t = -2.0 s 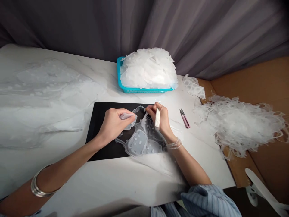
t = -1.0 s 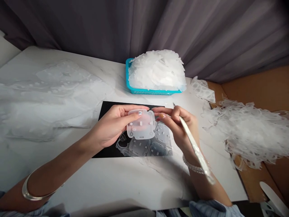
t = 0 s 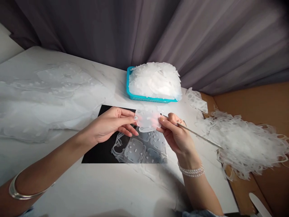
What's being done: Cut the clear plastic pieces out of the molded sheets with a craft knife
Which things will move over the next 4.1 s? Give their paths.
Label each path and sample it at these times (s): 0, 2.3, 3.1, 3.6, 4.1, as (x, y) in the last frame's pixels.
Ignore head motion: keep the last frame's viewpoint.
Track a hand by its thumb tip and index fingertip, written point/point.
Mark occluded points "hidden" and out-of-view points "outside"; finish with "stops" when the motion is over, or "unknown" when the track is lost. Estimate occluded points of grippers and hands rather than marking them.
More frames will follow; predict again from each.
craft knife with white wrapped handle: (191, 131) (212, 97) (175, 133) (176, 144) (201, 151)
clear molded plastic sheet: (142, 148) (142, 148) (141, 144) (141, 145) (146, 142)
clear square plastic piece: (148, 119) (207, 70) hidden hidden hidden
left hand: (142, 119)/(142, 123) (135, 110)/(140, 113) (136, 117)/(138, 111) (139, 117)/(139, 120) (140, 128)/(147, 126)
right hand: (161, 119)/(174, 127) (208, 77)/(215, 88) (175, 125)/(181, 127) (174, 137)/(180, 139) (189, 135)/(179, 132)

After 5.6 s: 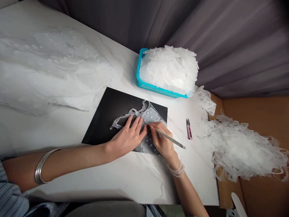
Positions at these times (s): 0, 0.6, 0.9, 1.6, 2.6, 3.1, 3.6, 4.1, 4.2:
craft knife with white wrapped handle: (168, 136) (155, 147) (153, 147) (213, 126) (186, 138) (173, 130) (200, 148) (203, 155) (195, 156)
clear molded plastic sheet: (144, 125) (143, 125) (143, 125) (145, 132) (156, 136) stops
clear square plastic piece: (152, 117) (152, 117) (152, 117) (189, 114) (156, 130) (156, 126) (161, 126) (162, 127) (157, 123)
left hand: (139, 135)/(145, 126) (142, 135)/(144, 123) (142, 135)/(142, 124) (142, 136)/(145, 124) (167, 128)/(161, 130) (162, 122)/(157, 129) (167, 124)/(170, 118) (169, 116)/(170, 115) (164, 110)/(167, 111)
right hand: (152, 128)/(147, 127) (148, 132)/(143, 124) (147, 130)/(142, 122) (199, 115)/(199, 115) (168, 123)/(179, 127) (170, 116)/(176, 124) (174, 126)/(188, 134) (180, 124)/(194, 137) (173, 131)/(188, 143)

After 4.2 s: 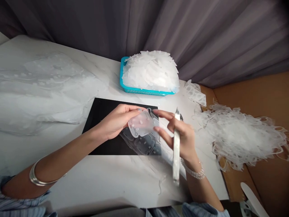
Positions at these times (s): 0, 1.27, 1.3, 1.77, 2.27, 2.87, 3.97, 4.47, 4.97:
craft knife with white wrapped handle: (177, 148) (191, 131) (192, 131) (204, 101) (166, 71) (188, 130) (160, 128) (155, 130) (153, 131)
clear molded plastic sheet: (139, 137) (139, 137) (139, 137) (139, 137) (135, 133) (138, 133) (130, 126) stops
clear square plastic piece: (141, 123) (150, 117) (151, 117) (197, 72) hidden hidden hidden hidden hidden
left hand: (145, 110)/(150, 111) (142, 114)/(143, 113) (142, 114)/(143, 113) (136, 104)/(139, 105) (132, 101)/(136, 103) (140, 113)/(137, 116) (137, 135)/(140, 127) stops
right hand: (154, 128)/(170, 136) (160, 118)/(175, 127) (160, 118)/(175, 127) (196, 78)/(204, 91) (163, 61)/(170, 63) (178, 116)/(170, 115) (146, 124)/(142, 122) (143, 126)/(137, 125) (141, 126)/(136, 126)

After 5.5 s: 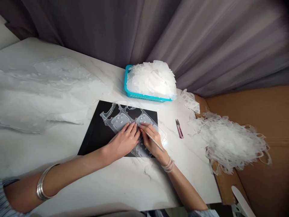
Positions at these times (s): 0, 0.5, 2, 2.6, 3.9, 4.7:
craft knife with white wrapped handle: (153, 139) (145, 149) (169, 140) hidden (187, 156) (185, 153)
clear square plastic piece: (144, 121) (144, 121) (148, 131) (149, 129) (153, 134) (157, 126)
left hand: (138, 138)/(139, 129) (137, 137)/(138, 129) (155, 131)/(151, 134) (155, 128)/(155, 128) (160, 128)/(162, 124) (154, 123)/(155, 124)
right hand: (143, 131)/(138, 128) (141, 134)/(135, 128) (157, 126)/(165, 131) unknown

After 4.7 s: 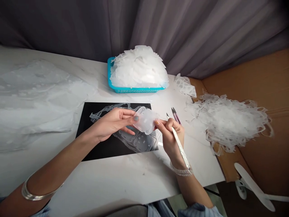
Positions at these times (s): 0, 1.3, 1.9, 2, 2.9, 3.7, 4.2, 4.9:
craft knife with white wrapped handle: (179, 143) (183, 148) (173, 149) (172, 144) (178, 79) (162, 124) (157, 120) (174, 125)
clear molded plastic sheet: (129, 128) (129, 128) (129, 128) (129, 128) (129, 131) (121, 129) (116, 127) (116, 128)
clear square plastic piece: (146, 120) (148, 123) (142, 126) (141, 125) hidden hidden hidden hidden
left hand: (140, 118)/(144, 118) (138, 125)/(145, 116) (140, 113)/(139, 126) (135, 106)/(138, 121) (128, 113)/(133, 112) (105, 111)/(101, 115) (140, 149)/(142, 135) (139, 146)/(137, 131)
right hand: (156, 122)/(170, 134) (161, 125)/(174, 137) (152, 128)/(165, 138) (153, 125)/(165, 135) (171, 69)/(177, 73) (157, 118)/(162, 120) (155, 117)/(159, 118) (161, 116)/(153, 113)

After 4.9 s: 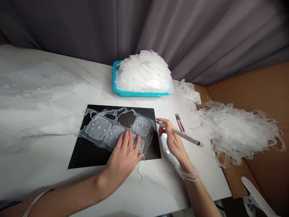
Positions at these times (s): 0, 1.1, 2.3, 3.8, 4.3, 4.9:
craft knife with white wrapped handle: (180, 133) (161, 142) (154, 156) (203, 138) (167, 153) (159, 153)
clear square plastic piece: (142, 126) (142, 126) (142, 126) (157, 124) (139, 142) (138, 146)
left hand: (141, 153)/(139, 137) (142, 156)/(141, 138) (141, 156)/(138, 139) (144, 123)/(149, 136) (150, 138)/(150, 143) (150, 143)/(148, 152)
right hand: (166, 123)/(157, 120) (145, 138)/(143, 138) (143, 143)/(139, 143) (175, 130)/(171, 128) (147, 135)/(160, 138) (152, 135)/(160, 146)

